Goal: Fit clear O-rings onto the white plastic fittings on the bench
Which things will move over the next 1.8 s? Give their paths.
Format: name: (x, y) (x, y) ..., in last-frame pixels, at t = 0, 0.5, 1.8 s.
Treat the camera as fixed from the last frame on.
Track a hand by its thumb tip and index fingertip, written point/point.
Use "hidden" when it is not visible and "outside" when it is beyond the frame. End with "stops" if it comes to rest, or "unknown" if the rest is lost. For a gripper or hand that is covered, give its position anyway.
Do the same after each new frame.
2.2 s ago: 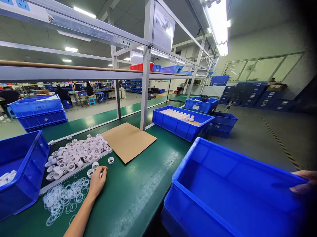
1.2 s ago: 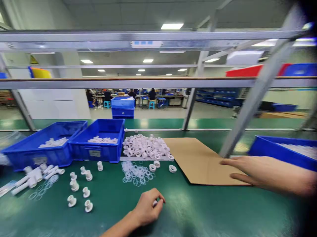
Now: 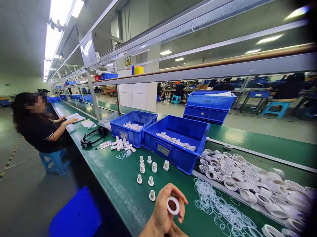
white plastic ring nut: (173, 205) outside (186, 215)
left hand: (169, 184)/(182, 198) (183, 215)/(188, 220) outside

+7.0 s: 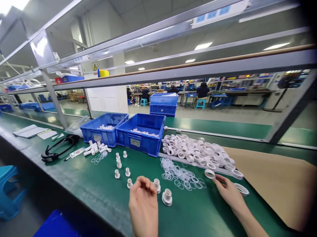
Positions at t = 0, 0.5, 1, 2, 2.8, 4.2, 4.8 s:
white plastic ring nut: (210, 174) (210, 174) (210, 175) (182, 211) (187, 205) hidden hidden
white flanged plastic fitting: (119, 163) (119, 163) (119, 165) (173, 221) (187, 200) hidden hidden
left hand: (141, 179)/(145, 183) (157, 188)/(158, 198) (119, 161)/(120, 160) (170, 226)/(170, 210) (174, 210)/(171, 189) (144, 142)/(146, 139) unknown

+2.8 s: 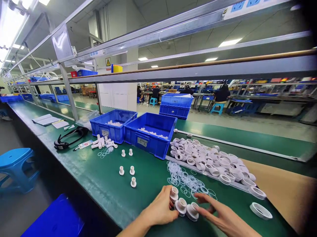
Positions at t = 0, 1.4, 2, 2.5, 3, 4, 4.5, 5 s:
left hand: (177, 215)/(177, 194) (152, 142)/(155, 139) unknown

